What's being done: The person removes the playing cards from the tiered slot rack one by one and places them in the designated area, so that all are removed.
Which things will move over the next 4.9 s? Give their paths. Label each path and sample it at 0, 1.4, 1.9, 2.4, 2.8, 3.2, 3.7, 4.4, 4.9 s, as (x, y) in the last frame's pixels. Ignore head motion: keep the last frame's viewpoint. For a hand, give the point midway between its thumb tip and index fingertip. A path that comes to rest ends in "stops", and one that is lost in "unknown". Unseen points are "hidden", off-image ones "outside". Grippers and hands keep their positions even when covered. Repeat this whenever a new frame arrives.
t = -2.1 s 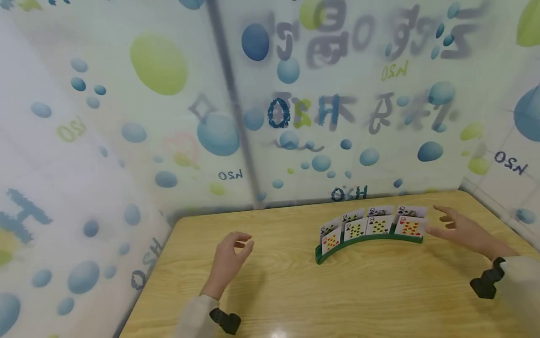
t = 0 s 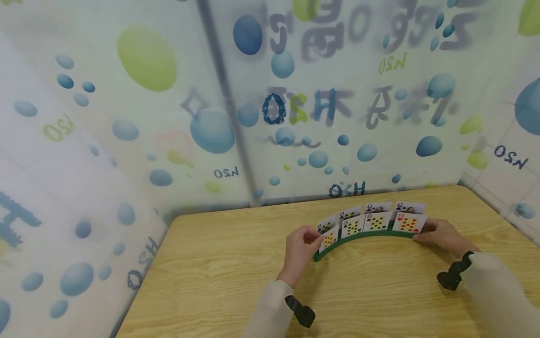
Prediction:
ten of hearts playing card: (329, 239) (285, 243) (239, 238) (208, 236) (188, 244) (180, 252) (180, 252) (188, 256) (189, 256)
left hand: (318, 237) (270, 236) (225, 231) (194, 226) (176, 231) (169, 238) (167, 238) (177, 246) (178, 248)

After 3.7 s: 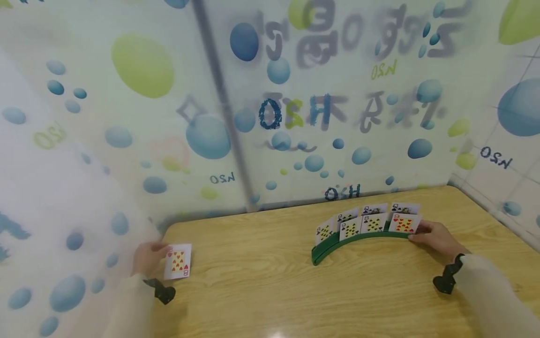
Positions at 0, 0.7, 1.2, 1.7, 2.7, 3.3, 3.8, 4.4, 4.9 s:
ten of hearts playing card: (178, 261) (186, 264) (188, 264) (189, 268) stops
ten of clubs playing card: (326, 232) (326, 232) (326, 232) (326, 232) (326, 232) (325, 231) (321, 232) (316, 233) (303, 230)
left hand: (163, 247) (173, 255) (173, 257) (179, 247) (291, 233) (315, 228) (313, 227) (303, 225) (289, 223)

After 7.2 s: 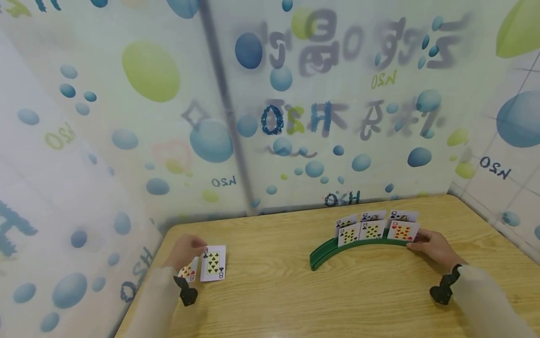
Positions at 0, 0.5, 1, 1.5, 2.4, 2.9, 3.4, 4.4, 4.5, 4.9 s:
left hand: (201, 249) (202, 251) (201, 251) (201, 252) (205, 243) (240, 228) (288, 232) (335, 231) (335, 231) (340, 232)

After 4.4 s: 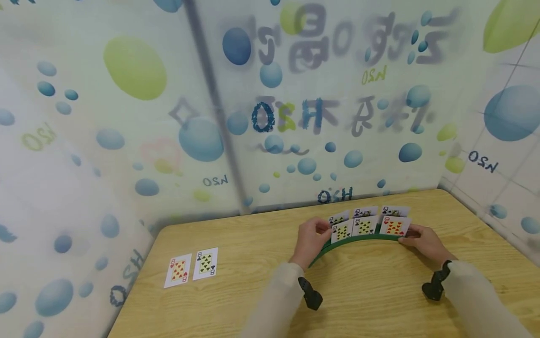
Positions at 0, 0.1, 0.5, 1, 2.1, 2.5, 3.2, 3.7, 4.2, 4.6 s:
ten of spades playing card: (342, 231) (342, 231) (342, 232) (339, 233) (311, 238) (283, 237) (241, 247) (233, 257) stops
left hand: (328, 229) (328, 228) (333, 229) (327, 230) (296, 228) (268, 227) (228, 235) (218, 245) stops

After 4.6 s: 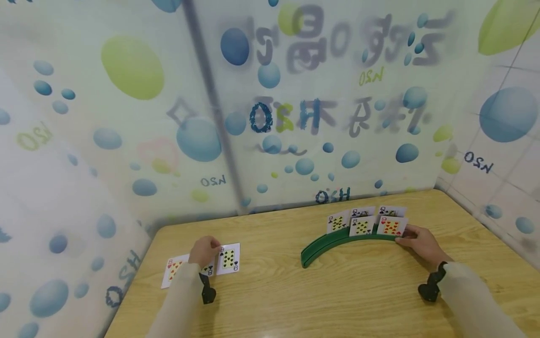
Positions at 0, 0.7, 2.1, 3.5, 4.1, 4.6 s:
ten of spades playing card: (338, 223) (338, 223) (338, 223) (339, 223) (327, 225) (315, 223)
left hand: (216, 248) (217, 249) (285, 231) (330, 219) (318, 220) (305, 217)

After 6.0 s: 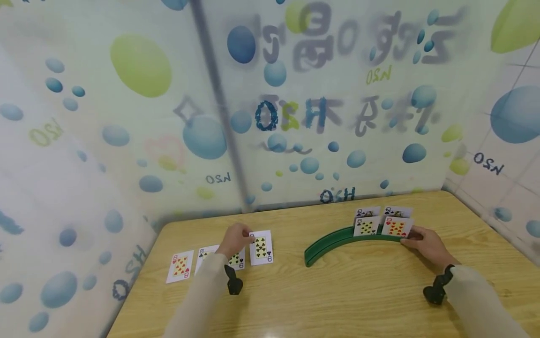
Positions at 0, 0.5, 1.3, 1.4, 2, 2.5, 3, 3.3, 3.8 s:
left hand: (250, 238) (249, 241) (250, 243) (250, 243) (251, 244) (260, 231) (303, 228) (323, 229) (340, 225)

